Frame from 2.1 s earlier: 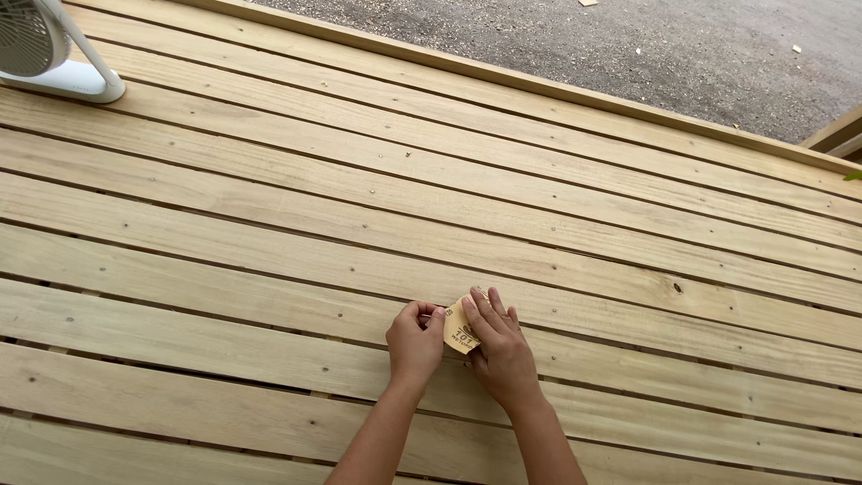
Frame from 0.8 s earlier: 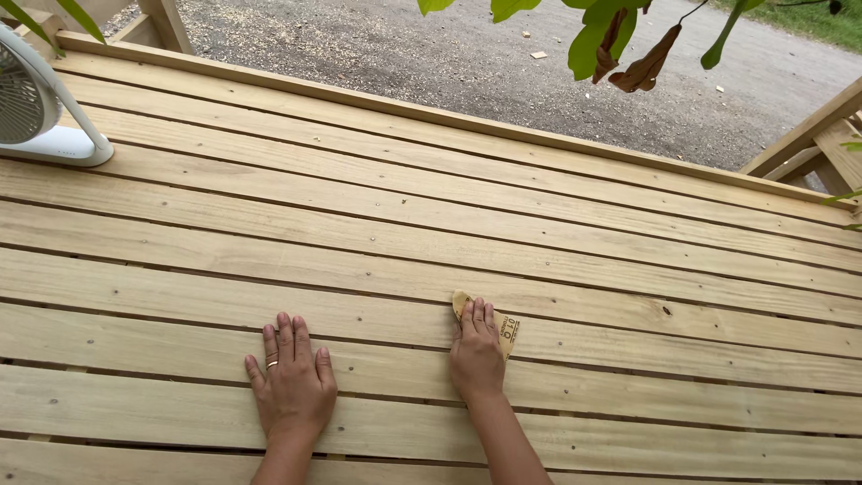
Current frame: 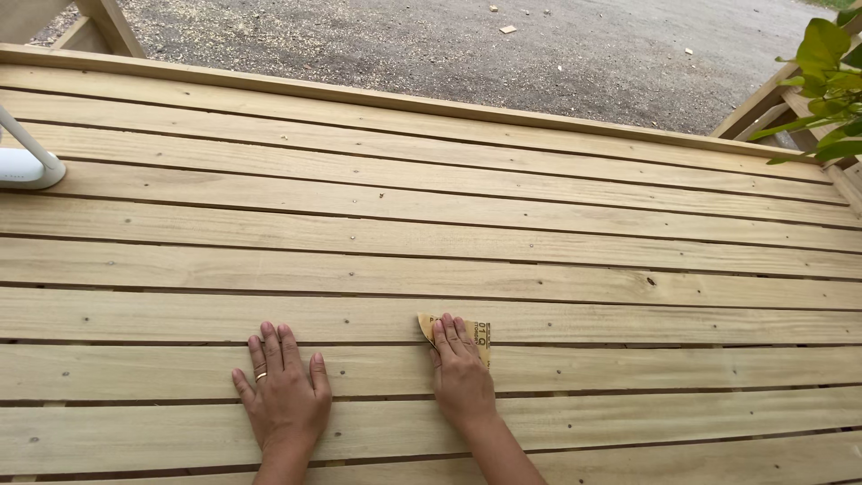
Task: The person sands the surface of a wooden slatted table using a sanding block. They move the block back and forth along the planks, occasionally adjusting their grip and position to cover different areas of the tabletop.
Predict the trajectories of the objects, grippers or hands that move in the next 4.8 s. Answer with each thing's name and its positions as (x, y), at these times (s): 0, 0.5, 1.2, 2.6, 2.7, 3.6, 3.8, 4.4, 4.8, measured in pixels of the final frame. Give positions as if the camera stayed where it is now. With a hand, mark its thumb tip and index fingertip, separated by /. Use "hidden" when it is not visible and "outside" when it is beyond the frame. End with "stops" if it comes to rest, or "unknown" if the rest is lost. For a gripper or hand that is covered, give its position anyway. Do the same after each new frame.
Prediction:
tan-backed piece of sandpaper: (457, 338) (448, 314) (491, 312) (365, 325) (379, 321) (356, 310) (343, 296) (364, 317) (369, 317)
left hand: (315, 357)/(277, 328) (312, 355)/(275, 326) (313, 357)/(277, 329) (299, 355)/(282, 326) (298, 356)/(278, 328) (302, 350)/(269, 325) (300, 350)/(270, 324) (299, 346)/(266, 321) (305, 343)/(272, 318)
right hand: (431, 336)/(438, 310) (430, 337)/(434, 311) (457, 326)/(459, 302) (370, 353)/(363, 328) (366, 348)/(353, 321) (343, 331)/(336, 303) (336, 323)/(328, 296) (352, 333)/(339, 306) (357, 342)/(352, 314)

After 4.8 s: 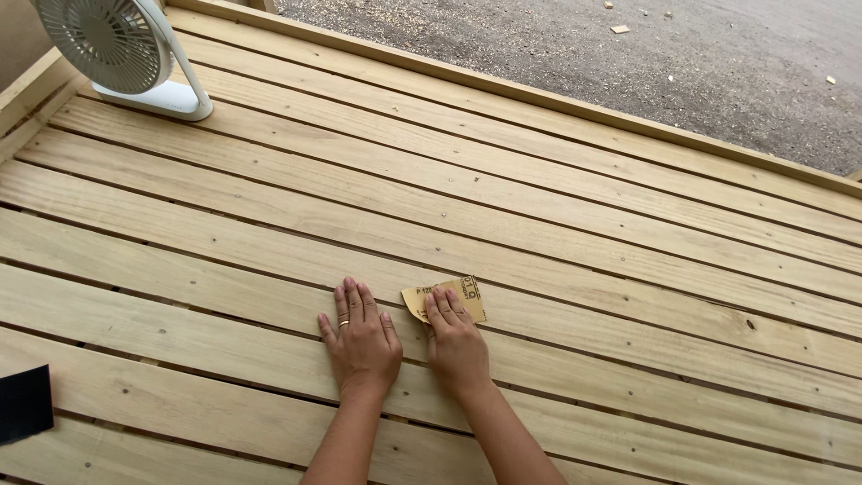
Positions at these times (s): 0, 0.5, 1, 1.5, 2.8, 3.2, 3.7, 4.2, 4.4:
tan-backed piece of sandpaper: (444, 302) (516, 320) (496, 353) (481, 365) (533, 430) (453, 392) (529, 406) (584, 417) (537, 433)
left hand: (383, 313)/(357, 283) (397, 316)/(373, 286) (404, 320)/(387, 289) (357, 358)/(348, 318) (351, 350)/(337, 313) (344, 349)/(335, 310) (342, 346)/(333, 309) (350, 359)/(334, 312) (434, 433)/(429, 380)
right hand: (430, 323)/(429, 295) (509, 348)/(501, 352) (469, 347)/(481, 322) (447, 369)/(460, 344) (511, 439)/(514, 407) (434, 424)/(432, 393) (513, 422)/(515, 393) (558, 415)/(568, 390) (525, 443)/(538, 418)

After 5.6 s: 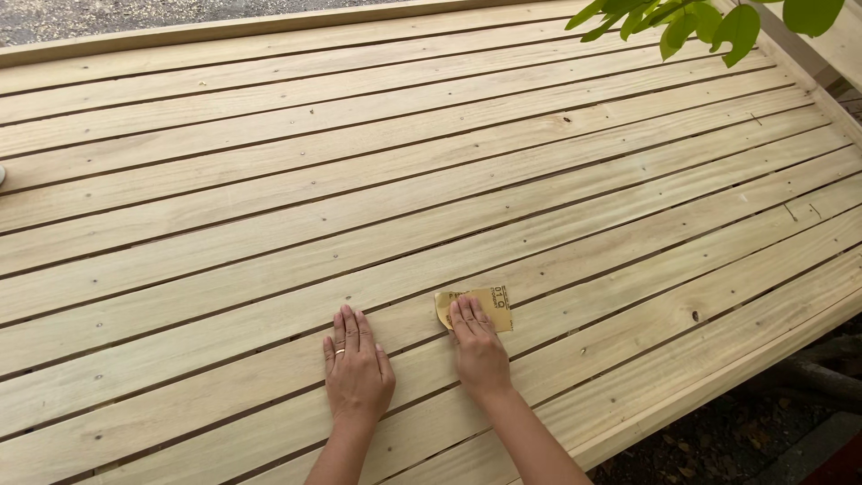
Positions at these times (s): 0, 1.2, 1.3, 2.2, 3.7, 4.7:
tan-backed piece of sandpaper: (474, 310) (434, 291) (424, 268) (397, 301) (637, 323) (550, 342)
left hand: (377, 346)/(355, 312) (342, 349)/(316, 318) (336, 349)/(310, 320) (343, 338)/(316, 308) (504, 352)/(492, 314) (516, 343)/(507, 307)
right hand: (452, 324)/(455, 299) (418, 319)/(415, 293) (410, 301)/(409, 277) (384, 330)/(377, 304) (588, 337)/(589, 315) (541, 361)/(535, 335)

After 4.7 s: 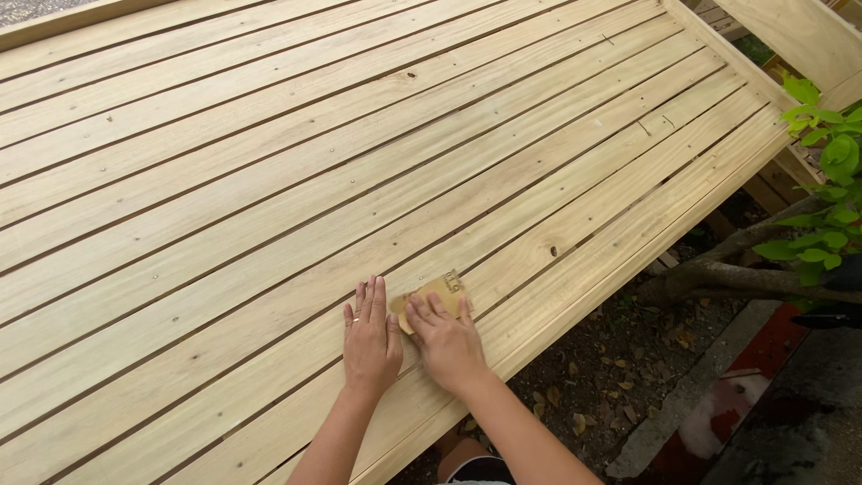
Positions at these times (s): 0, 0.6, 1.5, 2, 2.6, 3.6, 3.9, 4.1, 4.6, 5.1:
tan-backed piece of sandpaper: (432, 303) (416, 302) (422, 284) (431, 291) (411, 302) (428, 297) (447, 279) (428, 291) (432, 291) (446, 263)
left hand: (392, 313)/(378, 278) (380, 302)/(363, 277) (410, 304)/(399, 300) (407, 307)/(404, 297) (401, 310)/(389, 295) (414, 318)/(398, 303) (432, 296)/(418, 288) (420, 306)/(407, 298) (423, 309)/(414, 299) (432, 273)/(423, 262)
right hand: (424, 323)/(418, 299) (395, 341)/(385, 317) (433, 284)/(435, 274) (445, 289)/(443, 286) (433, 293)/(440, 285) (437, 292)/(449, 285) (447, 281)/(458, 277) (448, 287)/(464, 280) (451, 287)/(463, 281) (455, 264)/(469, 261)

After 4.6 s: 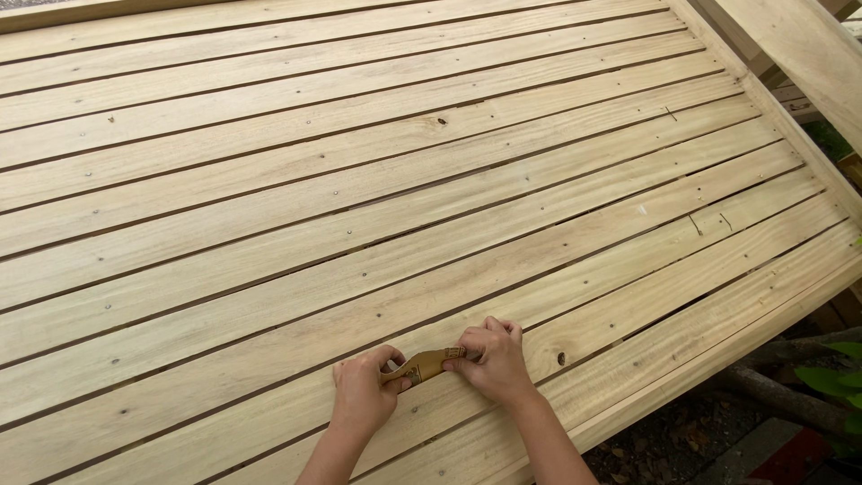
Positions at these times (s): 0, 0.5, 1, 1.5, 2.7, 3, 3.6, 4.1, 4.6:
tan-backed piece of sandpaper: (423, 365) (444, 337) (445, 297) (433, 300) (441, 325) (433, 273) (442, 317) (432, 276) (403, 248)
left hand: (408, 383)/(401, 370) (426, 347)/(419, 331) (446, 317)/(423, 289) (353, 295)/(341, 271) (371, 301)/(358, 266) (368, 299)/(356, 266) (367, 302)/(347, 269) (372, 300)/(351, 269) (312, 295)/(286, 267)
right hand: (445, 365)/(460, 362) (454, 341)/(471, 340) (458, 318)/(452, 289) (440, 318)/(432, 289) (428, 327)/(433, 296) (426, 301)/(428, 273) (429, 324)/(435, 297) (420, 298)/(425, 270) (394, 278)/(397, 252)

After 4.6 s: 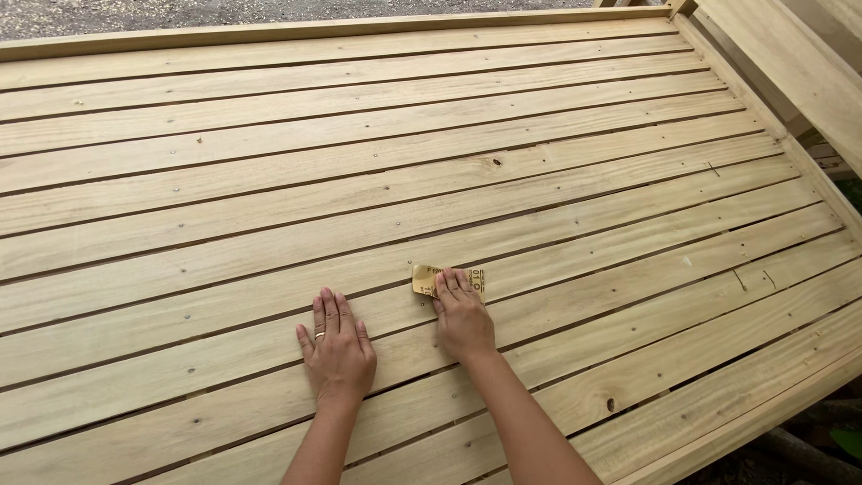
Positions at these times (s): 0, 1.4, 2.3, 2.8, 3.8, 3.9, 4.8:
tan-backed piece of sandpaper: (448, 283) (431, 290) (370, 352) (509, 307) (567, 298) (592, 282) (583, 300)
left hand: (359, 323)/(336, 293) (327, 318)/(304, 286) (324, 318)/(307, 290) (475, 292)/(476, 284) (587, 312)/(574, 281) (609, 298)/(600, 267) (596, 318)/(595, 288)
right hand: (438, 311)/(443, 286) (434, 307)/(429, 283) (363, 370)/(356, 348) (533, 283)/(510, 294) (641, 301)/(633, 288) (650, 301)/(642, 288) (640, 293)/(637, 303)

